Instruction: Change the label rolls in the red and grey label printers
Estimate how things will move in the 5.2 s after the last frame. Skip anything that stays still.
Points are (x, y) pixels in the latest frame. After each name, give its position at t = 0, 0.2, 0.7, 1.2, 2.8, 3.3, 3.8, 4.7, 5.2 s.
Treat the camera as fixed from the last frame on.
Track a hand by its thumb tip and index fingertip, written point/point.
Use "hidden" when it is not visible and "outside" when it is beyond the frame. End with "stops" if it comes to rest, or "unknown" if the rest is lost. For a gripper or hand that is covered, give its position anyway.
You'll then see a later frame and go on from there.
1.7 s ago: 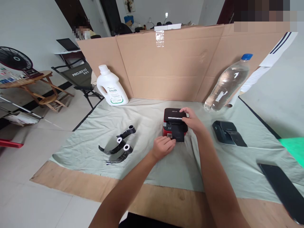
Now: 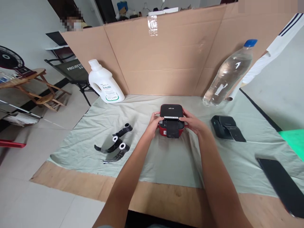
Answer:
red label printer with black lid: (171, 120) (171, 121) (172, 121) (171, 121) (113, 103) (108, 113) stops
grey label printer: (224, 127) (224, 127) (224, 127) (224, 127) (224, 127) (224, 127) (224, 127) (222, 124) (174, 128)
left hand: (164, 119)/(161, 114) (164, 118)/(161, 114) (164, 118)/(161, 115) (163, 117)/(161, 114) (96, 100)/(102, 98) (95, 112)/(100, 109) (97, 112)/(102, 112) (181, 155)/(183, 159) (161, 142)/(164, 133)
right hand: (178, 119)/(176, 108) (179, 118)/(178, 108) (179, 119)/(177, 108) (178, 118)/(179, 106) (118, 117)/(119, 93) unknown

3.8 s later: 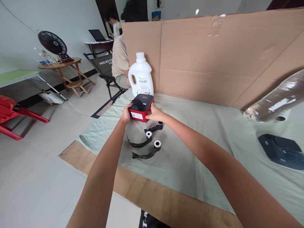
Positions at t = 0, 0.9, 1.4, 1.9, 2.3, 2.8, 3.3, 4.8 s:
grey label printer: (279, 151) (278, 147) (214, 138) (212, 140) (213, 140) (216, 141) (215, 141) (215, 144)
left hand: (132, 103)/(135, 104) (235, 174)/(236, 179) (199, 150)/(202, 141) (200, 152)/(198, 136) (200, 152)/(199, 137) (202, 152)/(203, 138) (201, 152)/(202, 138) (200, 152)/(203, 136)

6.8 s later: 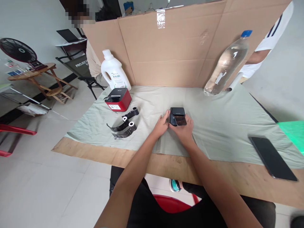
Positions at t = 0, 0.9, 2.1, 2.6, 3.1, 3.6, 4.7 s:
black label roll with white core: hidden (179, 117) (133, 98) (133, 106) stops
black label roll with white core: (133, 112) (133, 112) (133, 112) (133, 112) (135, 113) (172, 113) (178, 116)
left hand: (166, 124)/(169, 108) (173, 108)/(179, 104) (131, 102)/(126, 104) (130, 111)/(127, 111) (138, 111)/(135, 108) (171, 105)/(169, 104) (176, 124)/(179, 117)
right hand: (170, 122)/(182, 115) (170, 123)/(182, 115) (169, 122)/(182, 114) (169, 122)/(183, 114) (169, 123)/(183, 113) (179, 108)/(177, 102) (180, 112)/(175, 109)

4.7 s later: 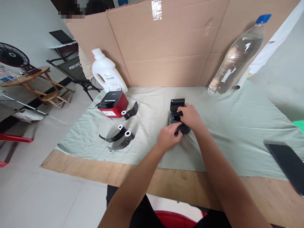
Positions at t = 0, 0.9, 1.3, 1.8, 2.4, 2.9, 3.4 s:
grey label printer: (178, 117) (178, 116) (179, 120) (178, 122) (178, 120) (204, 113) hidden
left hand: (179, 131)/(182, 123) (181, 129)/(182, 126) (183, 131)/(184, 130) (182, 131)/(183, 132) (184, 133)/(184, 134) (191, 146)/(192, 142) (191, 147)/(193, 142)
right hand: (183, 116)/(177, 112) (180, 109)/(180, 105) (181, 112)/(178, 109) (178, 117)/(174, 113) (172, 119)/(178, 111) (198, 112)/(206, 101) unknown

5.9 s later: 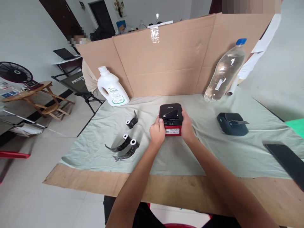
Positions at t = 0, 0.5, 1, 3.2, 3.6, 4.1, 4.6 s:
black label roll with white core: hidden hidden hidden hidden (175, 123) (170, 117) (106, 113)
left hand: (161, 118)/(162, 115) (164, 122)/(162, 115) (163, 124)/(162, 116) unknown

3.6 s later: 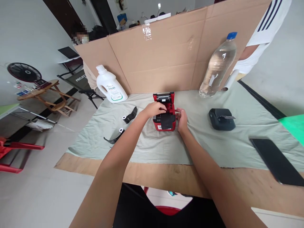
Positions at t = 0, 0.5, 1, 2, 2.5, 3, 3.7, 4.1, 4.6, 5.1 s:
black label roll with white core: (166, 118) (162, 114) (102, 110) (114, 120) stops
black label roll with white core: (119, 134) (119, 134) (119, 134) (119, 134) (119, 134) (153, 123) (163, 120) (162, 120) (161, 119) (158, 125)
left hand: (165, 112)/(167, 112) (162, 112)/(161, 111) (100, 110)/(100, 114) (118, 121)/(114, 122) (123, 133)/(121, 130) (153, 121)/(153, 113) (164, 128)/(165, 124) stops
right hand: (182, 109)/(176, 109) (181, 109)/(176, 110) (181, 109)/(176, 110) (179, 108)/(176, 110) (180, 109)/(176, 110) (155, 118)/(147, 113) (167, 112)/(164, 111) (166, 114)/(164, 112) (163, 108)/(163, 109) (165, 111)/(166, 114)

